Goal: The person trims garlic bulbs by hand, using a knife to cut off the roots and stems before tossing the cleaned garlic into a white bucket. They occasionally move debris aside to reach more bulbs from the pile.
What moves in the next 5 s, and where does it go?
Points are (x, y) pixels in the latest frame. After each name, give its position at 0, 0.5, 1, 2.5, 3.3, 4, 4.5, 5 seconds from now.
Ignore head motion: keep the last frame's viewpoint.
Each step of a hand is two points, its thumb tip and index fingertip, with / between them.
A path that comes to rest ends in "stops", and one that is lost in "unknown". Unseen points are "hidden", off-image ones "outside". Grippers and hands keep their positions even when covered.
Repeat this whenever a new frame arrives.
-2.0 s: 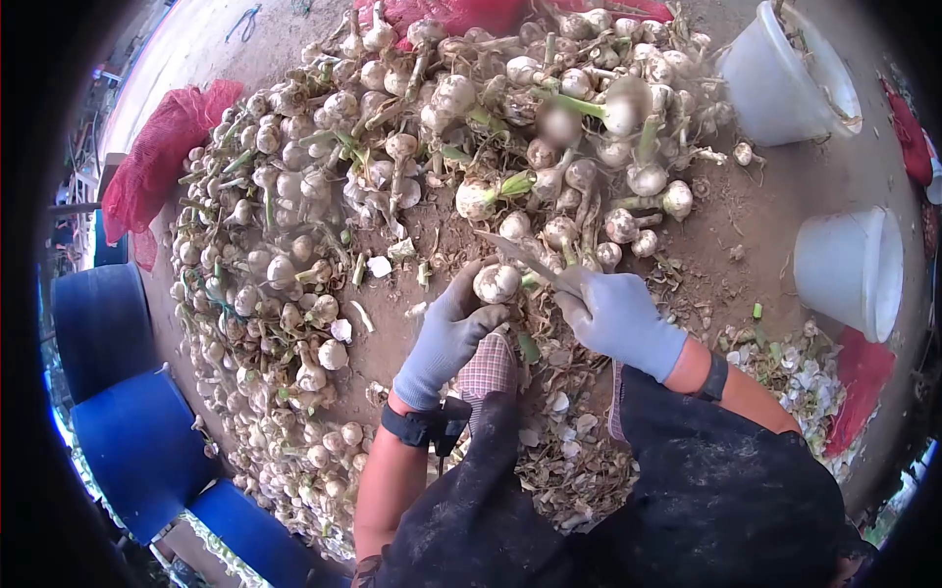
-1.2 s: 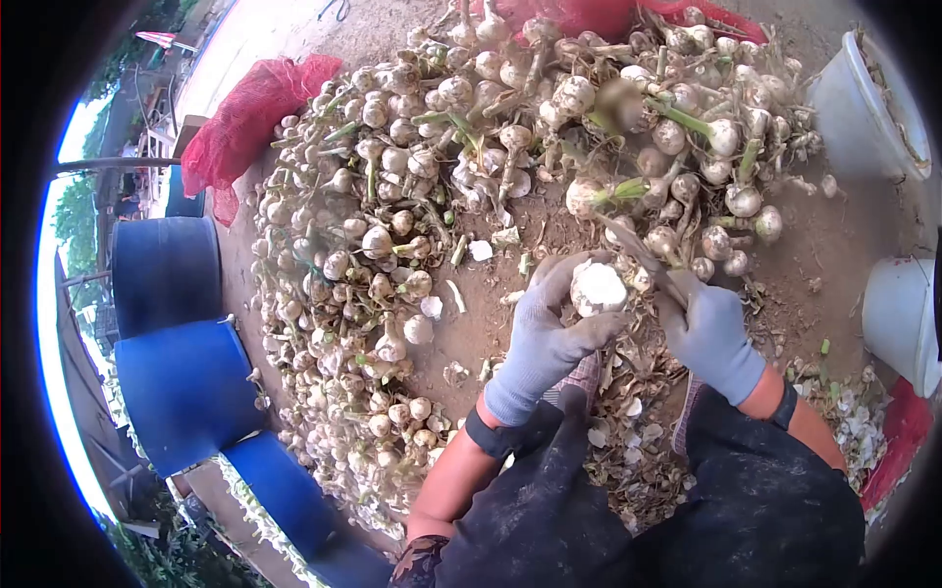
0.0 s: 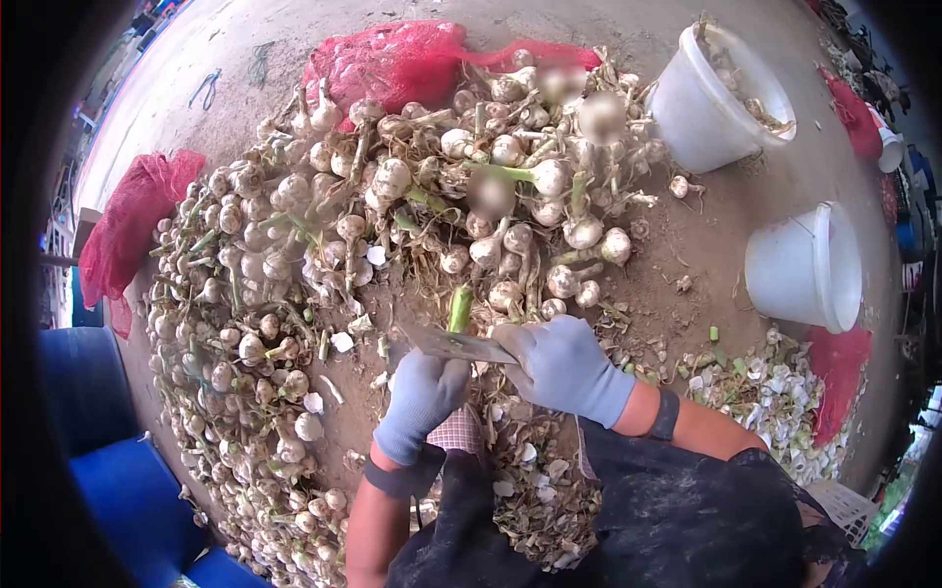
wide-bladed knife: (474, 348) (494, 323) (444, 412) (456, 379) (465, 349) (553, 294) (528, 312) (534, 361)
garlic bulb with green stem: (450, 350) (487, 357) (439, 379) hidden hidden hidden hidden hidden
garlic bulb with pale stem: (486, 251) (486, 251) (486, 251) (454, 358) (421, 393) hidden hidden hidden
garlic bulb with thin green stem: hidden hidden (493, 333) (493, 333) (493, 333) (493, 333) (468, 360) (480, 379)
left hand: (457, 356)/(455, 359) (463, 403)/(445, 366) (465, 413)/(434, 377) (477, 380)/(444, 340) (442, 394)/(433, 373) (359, 419)/(346, 407) (481, 356)/(463, 340) (492, 370)/(483, 360)
right hand: (511, 351)/(508, 338) (513, 365)/(514, 365) (480, 400)/(484, 390) (496, 374)/(500, 366) (495, 369)/(493, 356) (549, 330)/(554, 327) (541, 340)/(548, 332) (540, 365)/(539, 356)

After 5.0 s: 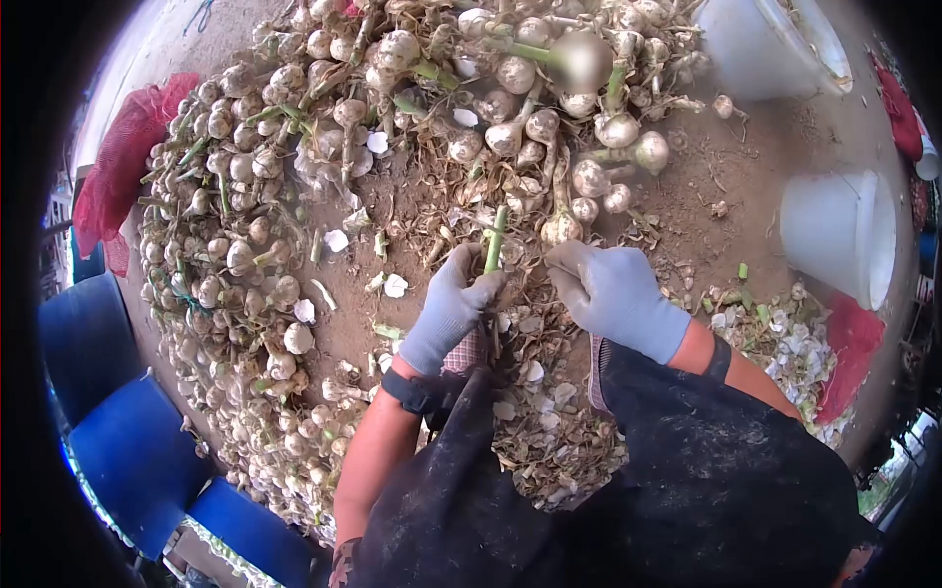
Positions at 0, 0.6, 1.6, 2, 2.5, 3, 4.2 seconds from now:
wide-bladed knife: (553, 265) (506, 250) (611, 187) (570, 225) (517, 233) (465, 290) (676, 219)
garlic bulb with dry stem: hidden hidden hidden (521, 248) (505, 268) (464, 268) hidden
left hand: (502, 272)/(493, 260) (470, 311)/(465, 278) (394, 318)/(383, 287) (529, 243)/(518, 243) (479, 283)/(470, 255) (486, 300)/(459, 260) (557, 173)/(549, 146)
right hand: (560, 269)/(561, 259) (521, 293)/(520, 289) (598, 228)/(603, 211) (588, 254)/(589, 234) (533, 281)/(535, 275) (506, 292)/(511, 280) (683, 248)/(683, 246)

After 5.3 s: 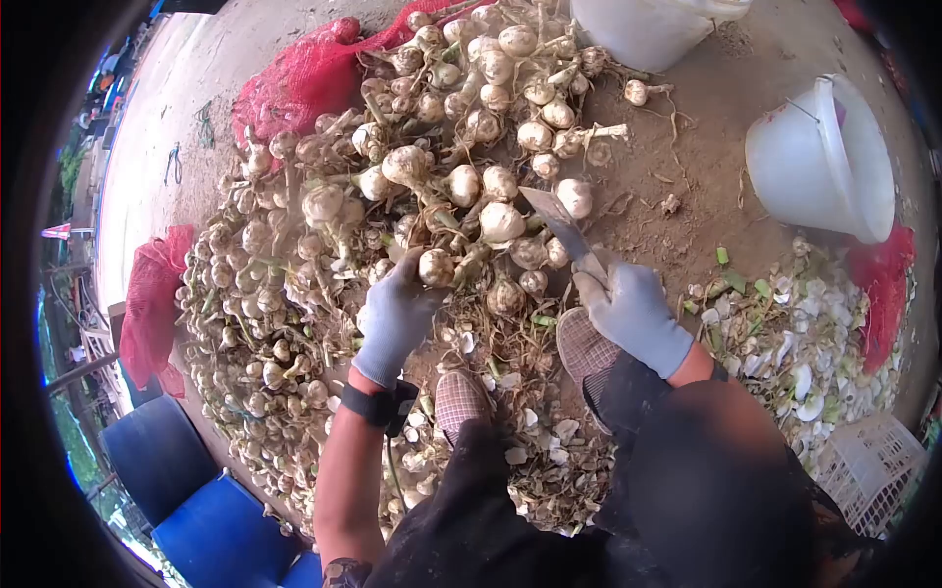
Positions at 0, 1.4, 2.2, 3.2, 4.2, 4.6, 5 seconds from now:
wide-bladed knife: (567, 235) (407, 367) (401, 372) (395, 373) (396, 388) (423, 341) (398, 356)
garlic bulb with long green stem: hidden hidden (389, 391) (354, 420) hidden hidden hidden
large garlic bulb: hidden hidden hidden hidden (406, 360) (381, 382) (380, 410)
left hand: (443, 282)/(433, 250) (407, 399)/(417, 396) (396, 401)/(394, 381) (345, 419)/(365, 397) (429, 389)/(404, 360) (405, 398)/(364, 362) (368, 404)/(380, 389)
right hand: (579, 276)/(582, 267) (428, 374)/(424, 367) (427, 385)/(422, 378) (411, 394)/(413, 379) (425, 381)/(425, 374) (446, 362)/(452, 352) (419, 378)/(420, 363)

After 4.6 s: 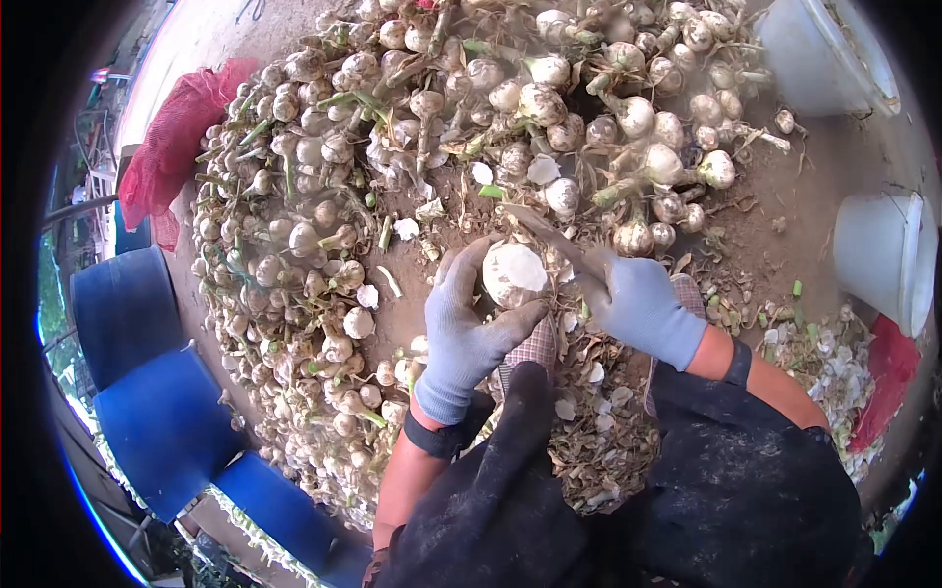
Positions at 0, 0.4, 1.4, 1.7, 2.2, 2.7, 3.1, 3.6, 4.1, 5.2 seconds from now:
wide-bladed knife: (562, 247) (535, 252) (546, 250) (625, 190) (616, 232) (559, 292) (625, 209) (559, 237) (641, 207) (549, 304)
large garlic bulb: (514, 275) (487, 311) hidden hidden hidden hidden hidden hidden hidden hidden
white garlic bulb with green stem: hidden hidden (519, 246) (598, 295) (564, 254) (544, 269) (553, 300) (487, 311) hidden hidden
white garlic bulb: hidden hidden hidden hidden hidden hidden hidden hidden (569, 231) (542, 275)
left hand: (540, 305)/(498, 243) (481, 298)/(489, 286) (498, 276)/(488, 221) (532, 283)/(496, 247) (589, 278)/(574, 237) (570, 300)/(542, 257) (591, 325)/(563, 269) (465, 305)/(492, 276) (576, 253)/(541, 232) (572, 309)/(543, 254)
right hand: (584, 280)/(589, 271) (556, 286)/(559, 269) (568, 273)/(571, 261) (615, 238)/(616, 226) (630, 271)/(633, 258) (601, 292)/(603, 283) (627, 244)/(634, 239) (600, 273)/(603, 260) (637, 250)/(643, 244) (594, 292)/(599, 284)

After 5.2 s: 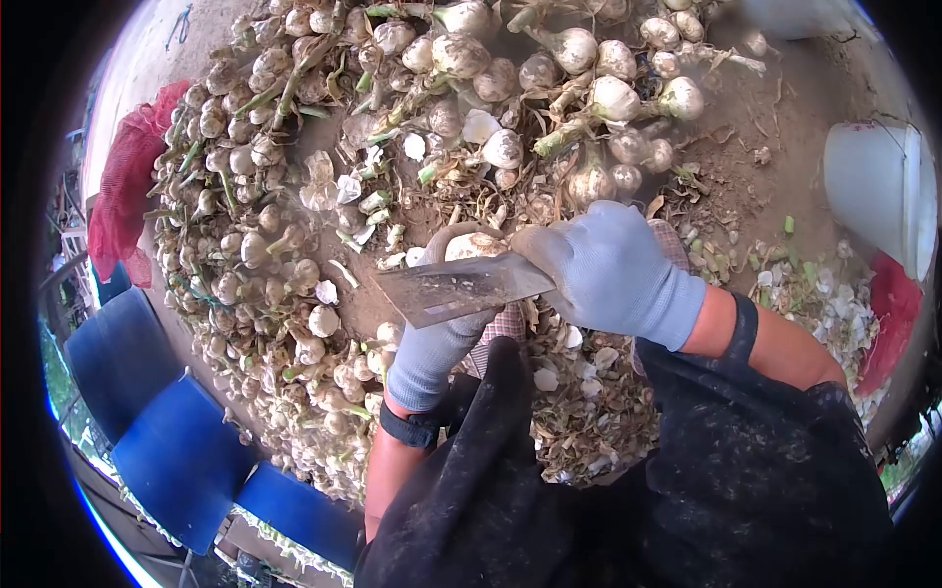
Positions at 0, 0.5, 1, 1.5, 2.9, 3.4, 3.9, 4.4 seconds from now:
wide-bladed knife: (483, 285) (548, 192) (556, 188) (484, 229) (530, 215) (509, 209) (511, 231) (544, 197)
white garlic bulb: (475, 250) (450, 232) hidden hidden hidden hidden hidden hidden
large dirt-streaked garlic bulb: hidden hidden hidden hidden (487, 220) (491, 266) (439, 253) hidden
left hand: (515, 285)/(475, 225) (498, 252)/(448, 197) (327, 285)/(329, 249) (452, 262)/(439, 222) (515, 243)/(492, 193) (518, 261)/(509, 243) (429, 253)/(449, 225) (426, 143)/(419, 118)
right hand: (535, 263)/(540, 252) (572, 228)/(572, 217) (582, 224)/(583, 216) (521, 249)/(524, 232) (573, 233)/(574, 221) (581, 201)/(584, 194) (544, 252)/(548, 236) (586, 228)/(589, 217)

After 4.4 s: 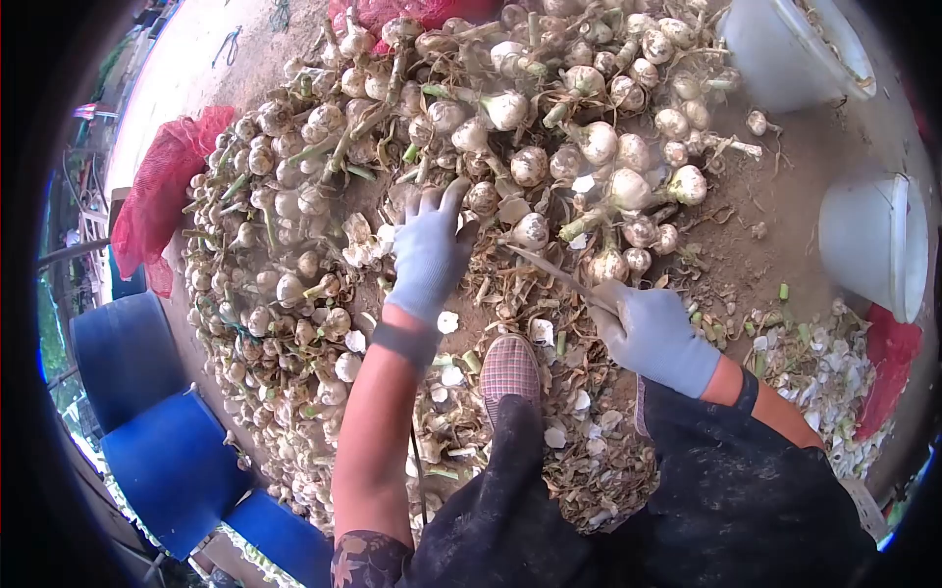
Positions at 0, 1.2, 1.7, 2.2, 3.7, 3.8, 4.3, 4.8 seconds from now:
wide-bladed knife: (567, 279) (575, 273) (566, 275) (614, 280) (615, 250) (604, 247) (542, 304) (522, 358)
small garlic bulb: (481, 198) (463, 325) hidden hidden hidden hidden hidden hidden
garlic bulb with green stem: (531, 231) (531, 231) (531, 231) (531, 231) (531, 231) (537, 230) (523, 318) (505, 328)
left hand: (468, 223)/(464, 199) (493, 334)/(467, 301) (390, 388)/(384, 365) (454, 452)/(441, 425) (501, 326)/(501, 289) (521, 266)/(527, 223) (544, 337)/(527, 296) (529, 365)/(502, 321)
right hand: (600, 306)/(603, 297) (588, 307)/(589, 302) (588, 309)/(594, 297) (635, 317)/(639, 306) (640, 289)/(644, 278) (633, 288)/(638, 278) (575, 326)/(577, 312) (567, 340)/(568, 331)

